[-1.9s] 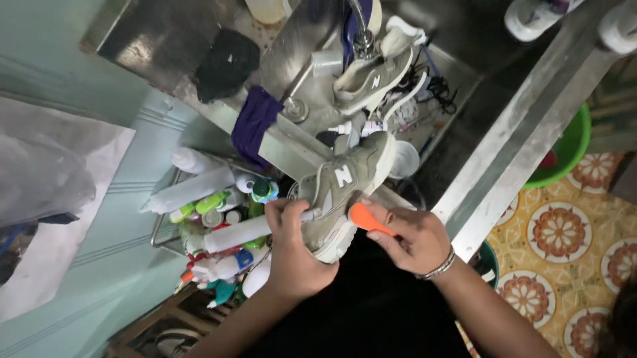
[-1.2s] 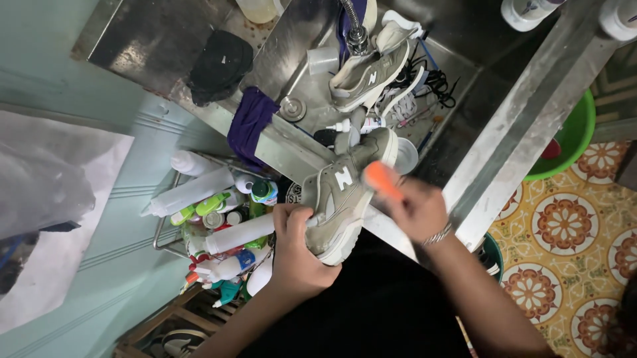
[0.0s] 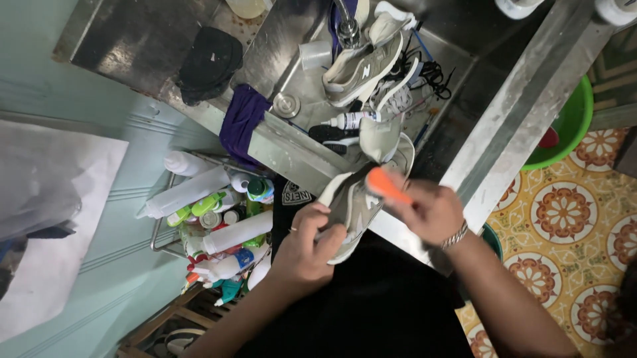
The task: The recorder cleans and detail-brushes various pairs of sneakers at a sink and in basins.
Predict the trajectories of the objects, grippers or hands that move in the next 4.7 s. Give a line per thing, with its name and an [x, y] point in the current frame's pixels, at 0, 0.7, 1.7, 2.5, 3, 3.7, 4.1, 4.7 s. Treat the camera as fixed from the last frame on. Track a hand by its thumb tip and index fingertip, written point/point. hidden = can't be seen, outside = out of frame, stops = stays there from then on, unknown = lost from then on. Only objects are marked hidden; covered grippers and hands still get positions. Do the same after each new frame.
grey New Balance sneaker: [363, 194] [361, 164] [364, 179] outside outside outside stops
grey New Balance sneaker: [362, 68] [362, 68] [362, 68] [362, 68] [362, 68] [378, 68] [393, 74] [405, 56]
orange-handled brush: [388, 188] [398, 191] [432, 168] [455, 177] [474, 166] [513, 145] [563, 98] [562, 108]
left hand: [329, 250]/[343, 229] [349, 234]/[359, 204] [364, 222]/[366, 199] outside outside [355, 94]/[350, 84] [386, 77]/[373, 75] [359, 61]/[391, 58]
right hand: [388, 200]/[389, 175] [392, 206]/[401, 175] [404, 182]/[410, 151] [421, 193]/[422, 177] unknown

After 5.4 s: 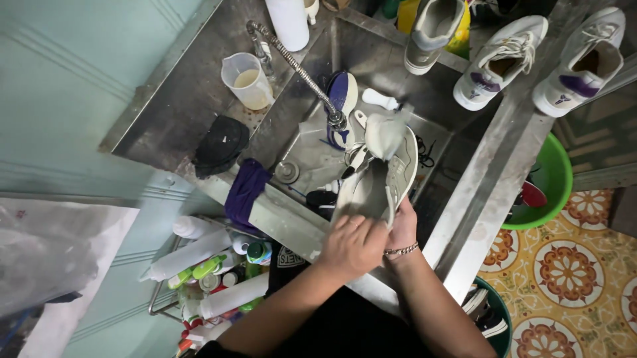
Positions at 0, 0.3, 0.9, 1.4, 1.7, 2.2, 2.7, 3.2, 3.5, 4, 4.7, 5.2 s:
grey New Balance sneaker: [378, 179] [390, 201] [350, 210] [292, 177] [308, 173] [330, 188] [336, 177] [368, 182] [416, 200] [431, 209] stops
orange-handled brush: hidden hidden [423, 183] [421, 159] [404, 174] stops
white long-handled scrub brush: [395, 155] [395, 155] [395, 155] [395, 155] [390, 155] [404, 152] [409, 180] [420, 234] [439, 248] [443, 256] [447, 250] [450, 242]
left hand: [384, 228]/[377, 233] [360, 270]/[362, 235] [351, 241]/[352, 221] [302, 196]/[310, 178] [317, 198]/[316, 173] [301, 186]/[330, 183] [319, 170]/[342, 172] [359, 175]/[371, 181] [418, 199]/[414, 191] [437, 212]/[425, 189] stops
right hand: [409, 186]/[385, 183] [421, 200]/[377, 191] [391, 180]/[383, 176] [404, 169]/[428, 169] [364, 177]/[371, 164] [402, 166]/[413, 157] [383, 220]/[390, 223] [432, 258]/[423, 229] [448, 271]/[432, 241] [451, 274]/[442, 255] [453, 267]/[447, 245] [453, 256]/[448, 245]

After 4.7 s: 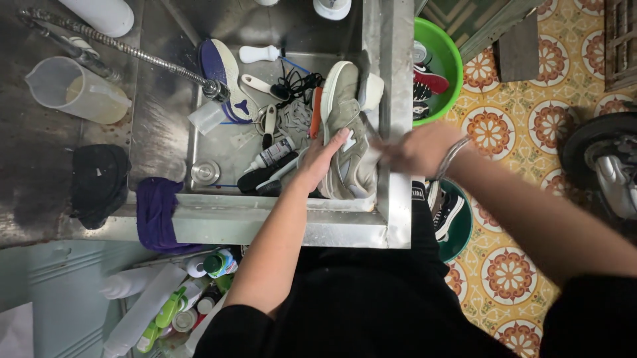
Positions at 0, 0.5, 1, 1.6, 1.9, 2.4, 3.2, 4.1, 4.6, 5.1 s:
white long-handled scrub brush: [371, 154] [371, 145] [358, 175] [361, 175] [363, 173] [368, 170] hidden hidden [364, 169] [377, 139]
left hand: [344, 128]/[332, 114] [343, 131]/[330, 113] [342, 130]/[340, 124] [345, 130]/[335, 113] [347, 131]/[334, 106] [349, 132]/[340, 114] [347, 137]/[348, 131] stops
right hand: [385, 166]/[372, 150] [379, 156]/[373, 150] [370, 171]/[381, 165] [373, 177]/[366, 162] [371, 166]/[371, 159] [377, 174]/[371, 163] [373, 182]/[374, 174] [369, 184]/[372, 176] [373, 178]/[362, 159] [385, 162]/[374, 136]

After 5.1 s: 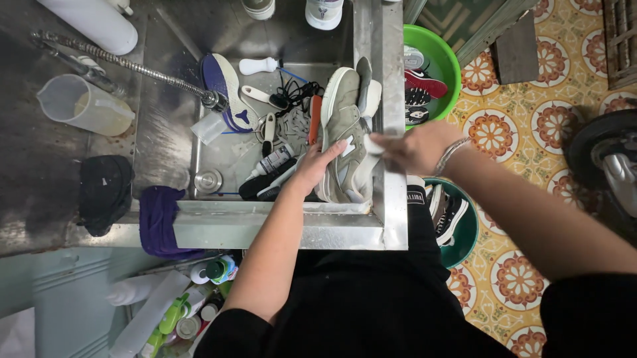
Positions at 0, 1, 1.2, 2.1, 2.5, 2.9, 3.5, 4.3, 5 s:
grey New Balance sneaker: [347, 134] [346, 132] [346, 131] [349, 130] [298, 117] [275, 138] [232, 146] [319, 149] [329, 152]
white long-handled scrub brush: [374, 145] [367, 158] [361, 174] [385, 152] [395, 142] hidden hidden hidden hidden
left hand: [341, 144]/[346, 139] [340, 143]/[343, 138] [339, 142]/[344, 139] [343, 147]/[344, 142] [309, 151]/[285, 123] [268, 165]/[235, 129] [221, 162]/[236, 147] [311, 165]/[306, 131] [324, 171]/[317, 138]
right hand: [384, 167]/[372, 143] [377, 172]/[372, 148] [372, 181]/[361, 162] [371, 190]/[367, 186] [395, 157]/[393, 144] [329, 177]/[320, 165] [317, 176]/[315, 171] [345, 206]/[346, 204] [358, 214]/[354, 212]

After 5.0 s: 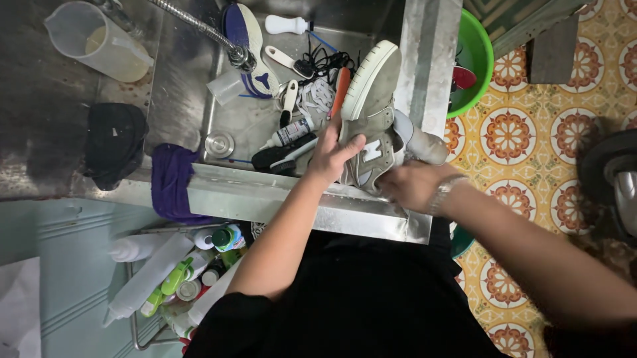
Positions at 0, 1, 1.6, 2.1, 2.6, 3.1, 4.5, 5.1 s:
grey New Balance sneaker: [372, 119] [370, 118] [370, 115] [369, 118] [371, 122] [379, 126] [264, 139] [265, 167]
white long-handled scrub brush: hidden [380, 186] [383, 182] [385, 182] [387, 182] hidden [397, 126] hidden
left hand: [364, 139]/[360, 102] [363, 140]/[355, 94] [361, 134]/[362, 113] [359, 132]/[360, 114] [361, 143]/[362, 108] [369, 152]/[363, 109] [279, 164]/[270, 140] [271, 192]/[261, 178]
right hand: [387, 191]/[380, 189] [381, 190]/[379, 189] [393, 191]/[380, 178] [385, 189]/[385, 190] [387, 191]/[382, 183] [384, 191]/[383, 188] [407, 147]/[401, 147] [340, 157]/[343, 150]

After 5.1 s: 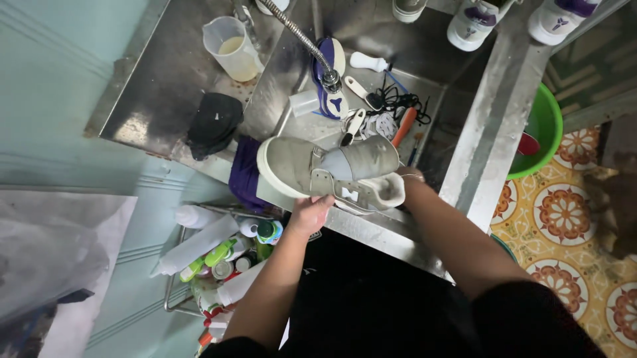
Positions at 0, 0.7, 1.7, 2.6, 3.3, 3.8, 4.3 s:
grey New Balance sneaker: [328, 177] [408, 230] [420, 231] [422, 228] stops
white long-handled scrub brush: hidden hidden [433, 236] [440, 206] [441, 209] [425, 236] [441, 234]
left hand: [328, 200]/[322, 186] [396, 218]/[401, 198] [411, 262]/[431, 184] [414, 258]/[435, 182] [417, 260]/[435, 181] [421, 254]/[434, 174] [415, 255]/[430, 173]
right hand: [397, 187]/[400, 181] [451, 243]/[442, 235] [435, 262]/[431, 231] [426, 245]/[440, 215] [433, 252]/[439, 220] [433, 261]/[441, 225] [444, 261]/[440, 232]

